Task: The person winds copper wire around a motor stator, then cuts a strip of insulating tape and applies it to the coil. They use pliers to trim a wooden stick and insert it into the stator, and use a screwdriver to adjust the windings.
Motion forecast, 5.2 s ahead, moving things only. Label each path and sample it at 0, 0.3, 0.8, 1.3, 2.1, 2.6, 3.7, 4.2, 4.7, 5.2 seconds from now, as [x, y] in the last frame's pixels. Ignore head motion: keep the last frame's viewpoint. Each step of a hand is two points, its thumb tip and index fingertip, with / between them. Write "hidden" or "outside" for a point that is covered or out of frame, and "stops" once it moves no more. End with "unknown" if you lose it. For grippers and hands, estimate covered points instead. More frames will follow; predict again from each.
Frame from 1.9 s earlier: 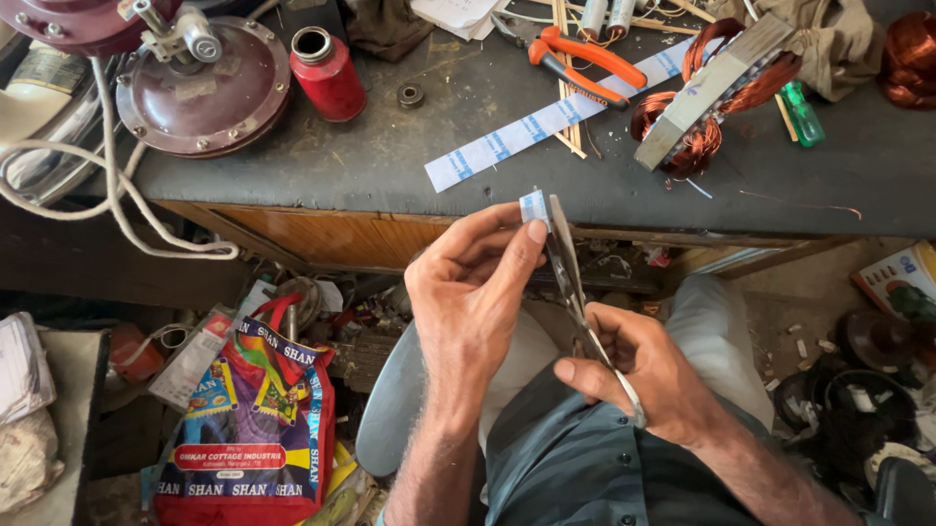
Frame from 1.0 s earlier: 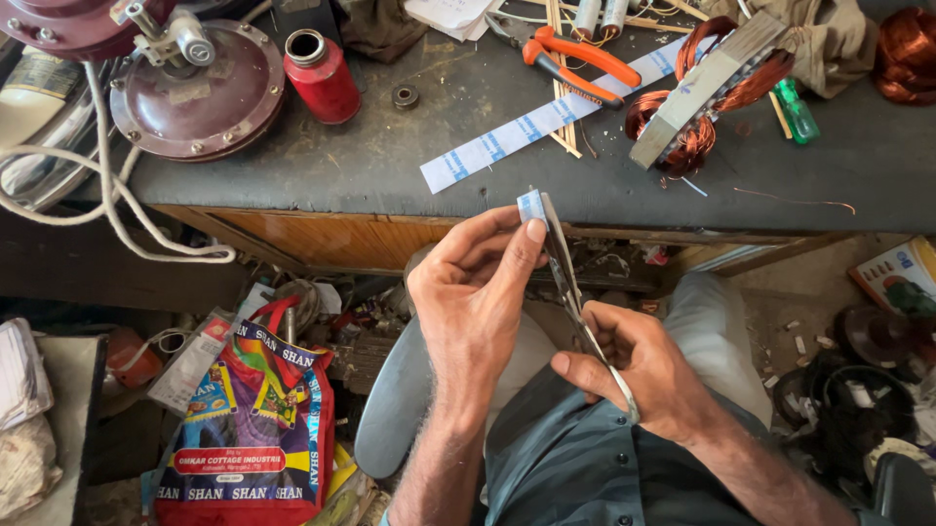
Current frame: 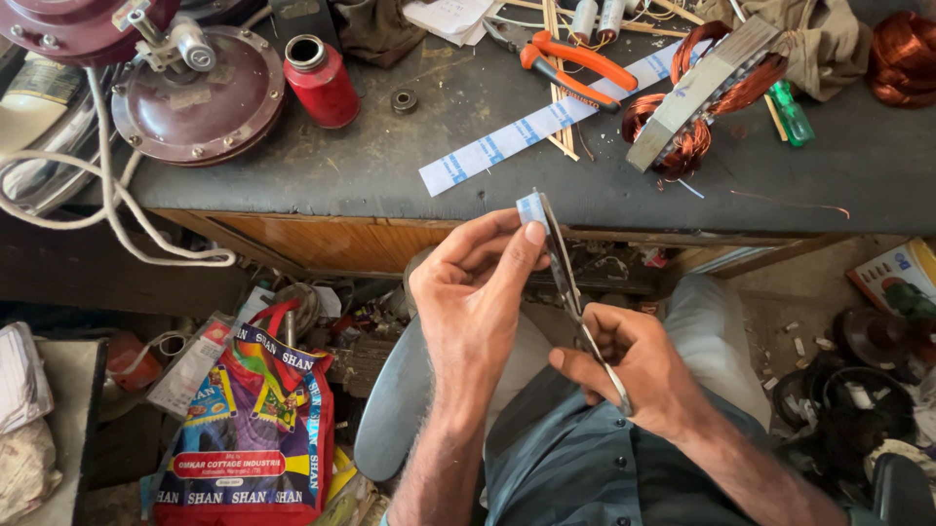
metal scissors: [570, 298] [576, 261] [488, 124] [508, 120] stops
small blue-white insulating paper piece: [531, 210] [521, 212] [491, 225] [667, 240] [796, 231] [822, 230] [824, 229] [795, 88] [738, 136] hidden
motor stator with copper windings: [703, 96] [703, 96] [703, 96] [703, 96] [703, 96] [703, 96] [703, 96] [703, 96] [714, 108] [700, 120]
left hand: [533, 232]/[526, 213] [514, 226]/[514, 211] [491, 231]/[481, 232] [666, 253]/[672, 216] [753, 267]/[787, 209] [865, 228]/[844, 199] [841, 221]/[829, 215] [735, 141]/[678, 51] [718, 165]/[654, 101] [708, 167]/[651, 109]
right hand: [556, 358]/[580, 363] [568, 311]/[571, 314] [513, 154]/[522, 147] [682, 235]/[655, 230] [788, 249]/[794, 218] [819, 255]/[810, 243] [814, 255]/[802, 240] [809, 87]/[806, 82] [743, 130]/[745, 126] [699, 163]/[706, 167]

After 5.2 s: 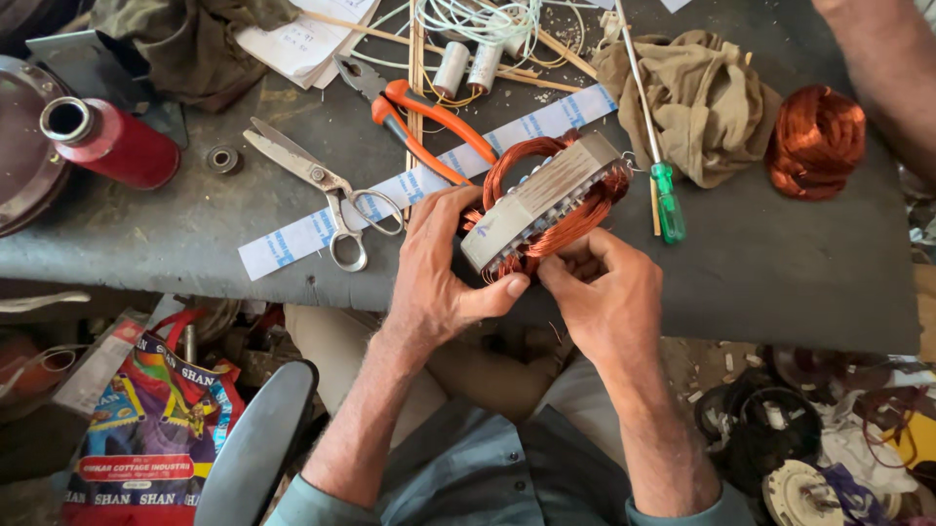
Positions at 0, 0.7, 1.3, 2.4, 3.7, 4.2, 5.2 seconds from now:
left hand: [525, 284]/[479, 194] [521, 276]/[474, 190] [521, 274]/[475, 188] [522, 272]/[472, 189] [518, 269]/[463, 184] outside/[623, 431] outside
right hand: [543, 253]/[555, 255] [543, 259]/[543, 253] [537, 248]/[543, 246] [541, 250]/[542, 251] [543, 242]/[537, 246] [544, 258]/[539, 260] [547, 265]/[541, 263]

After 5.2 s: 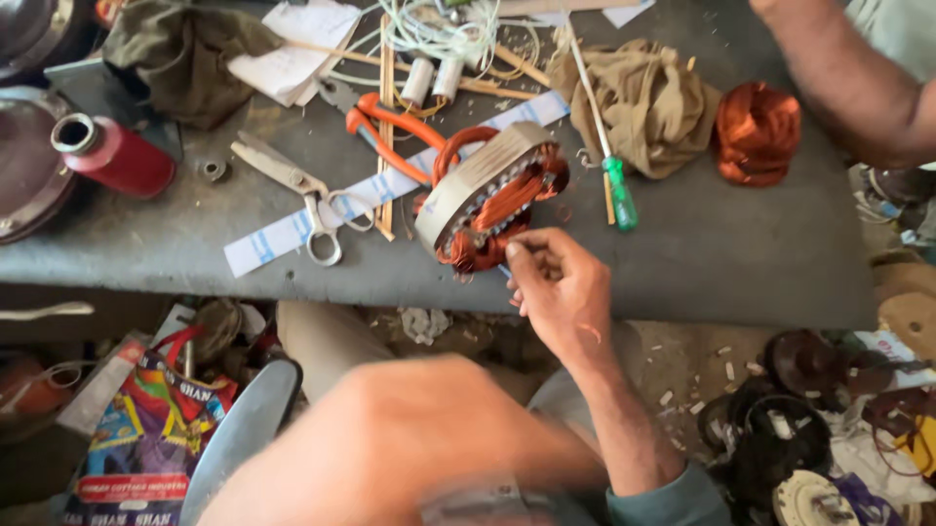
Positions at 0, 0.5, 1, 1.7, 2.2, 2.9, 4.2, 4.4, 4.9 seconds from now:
short wooden stick: [382, 226] [382, 226] [382, 226] [382, 226] [378, 227] [411, 291] [510, 227] hidden hidden
left hand: [510, 512]/[541, 447] [392, 326]/[379, 294] [383, 309]/[356, 285] [383, 301]/[356, 281] [374, 253]/[366, 227] [374, 283]/[370, 270] [454, 216]/[443, 181] [465, 228]/[446, 185] [465, 228]/[452, 176]
right hand: [513, 249]/[509, 249] [517, 249]/[513, 246] [602, 189]/[625, 164] [607, 192]/[621, 181] [608, 187]/[624, 177] [636, 184]/[647, 169] [508, 236]/[511, 239] stops

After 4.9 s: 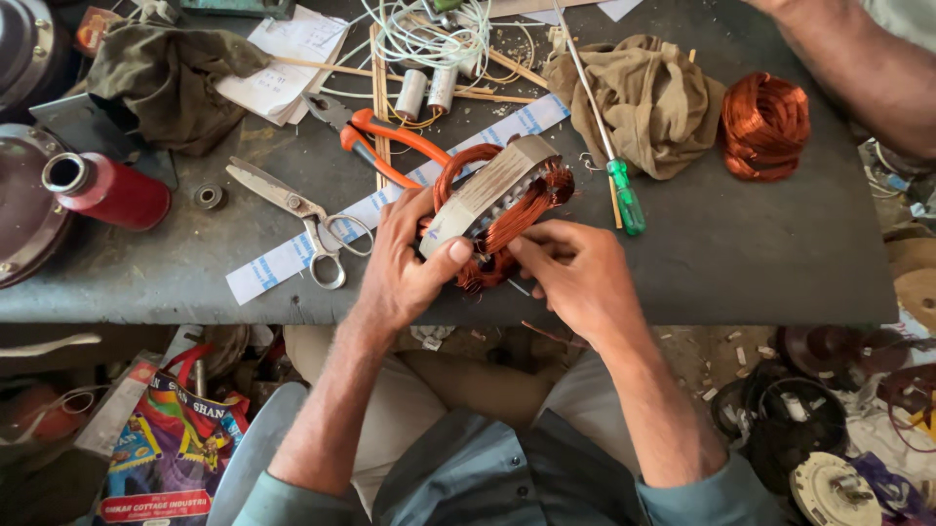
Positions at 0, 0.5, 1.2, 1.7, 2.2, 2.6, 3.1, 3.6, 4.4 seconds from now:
motor stator with copper windings: [496, 205] [493, 203] [494, 200] [498, 199] [498, 199] [499, 192] [492, 194] [481, 194] [485, 222]
short wooden stick: hidden hidden hidden [510, 245] [514, 248] [516, 247] [510, 246] [566, 301] [621, 339]
left hand: [468, 247]/[452, 191] [471, 252]/[453, 201] [469, 252]/[454, 205] [468, 245]/[457, 196] [469, 244]/[456, 195] [468, 245]/[459, 198] [461, 241]/[451, 203] [438, 225]/[443, 198] [469, 260]/[435, 204]
right hand: [513, 246]/[516, 245] [507, 252]/[510, 256] [510, 253]/[513, 255] [510, 245]/[512, 248] [520, 254]/[525, 267] [518, 250]/[524, 261] [518, 254]/[523, 268] [578, 311]/[577, 319] [643, 368]/[634, 369]

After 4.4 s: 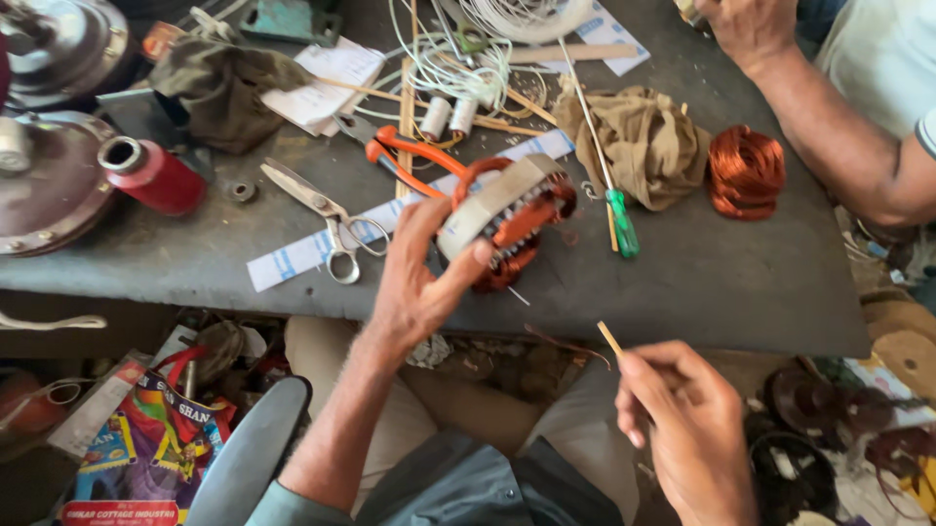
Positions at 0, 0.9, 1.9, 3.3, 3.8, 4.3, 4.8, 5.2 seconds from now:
orange-handled pliers: [388, 146] [360, 138] [512, 303] [471, 337] stops
short wooden stick: [613, 343] [308, 305] [276, 286] [387, 301] [378, 309] stops
left hand: [484, 252]/[456, 205] [274, 332]/[302, 326] [235, 323]/[270, 301] [350, 330]/[374, 313] [329, 331]/[367, 317] [353, 339]/[373, 321] [349, 338]/[371, 323] [345, 336]/[369, 322]
right hand: [632, 366]/[624, 369] [341, 218]/[341, 177] [420, 385]/[415, 358] [439, 401]/[434, 358] [438, 403]/[432, 361] [438, 408]/[430, 358] [437, 411]/[427, 369] [441, 407]/[431, 378]

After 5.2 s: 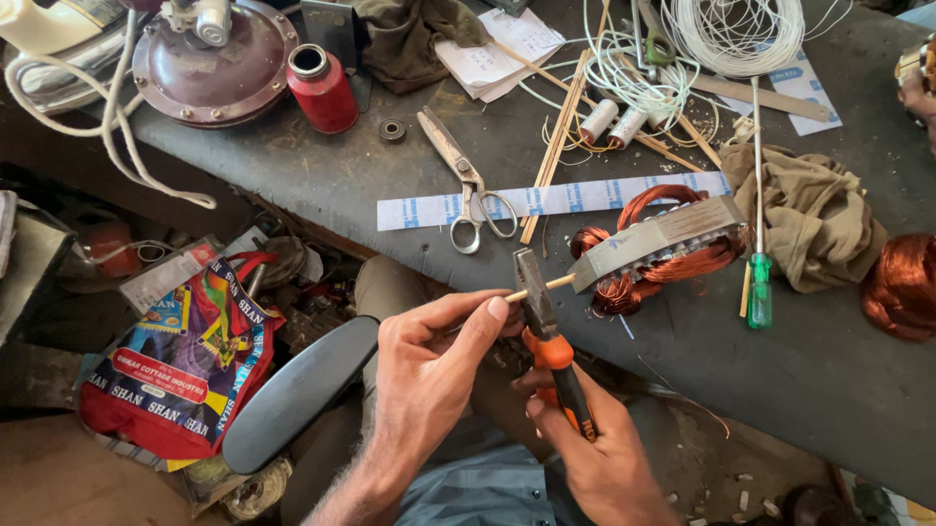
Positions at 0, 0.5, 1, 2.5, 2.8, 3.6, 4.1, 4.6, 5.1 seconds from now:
orange-handled pliers: [548, 345] [509, 257] [494, 147] [502, 165] stops
short wooden stick: [535, 289] [481, 203] [427, 205] [458, 269] [571, 363] [643, 297] hidden hidden hidden
left hand: [497, 306]/[511, 300] [461, 203]/[474, 198] [394, 223]/[404, 211] [441, 281]/[451, 268] [553, 371]/[554, 358] [646, 282]/[614, 237] [640, 284]/[606, 242] [649, 289]/[618, 240] [651, 287]/[622, 235]
right hand: [535, 404]/[526, 373] [504, 303]/[487, 287] [475, 197]/[491, 142] [492, 245]/[478, 228] [580, 379]/[584, 362] [654, 308]/[645, 320] [651, 302]/[646, 320] [653, 298]/[649, 318] [647, 299]/[643, 312]

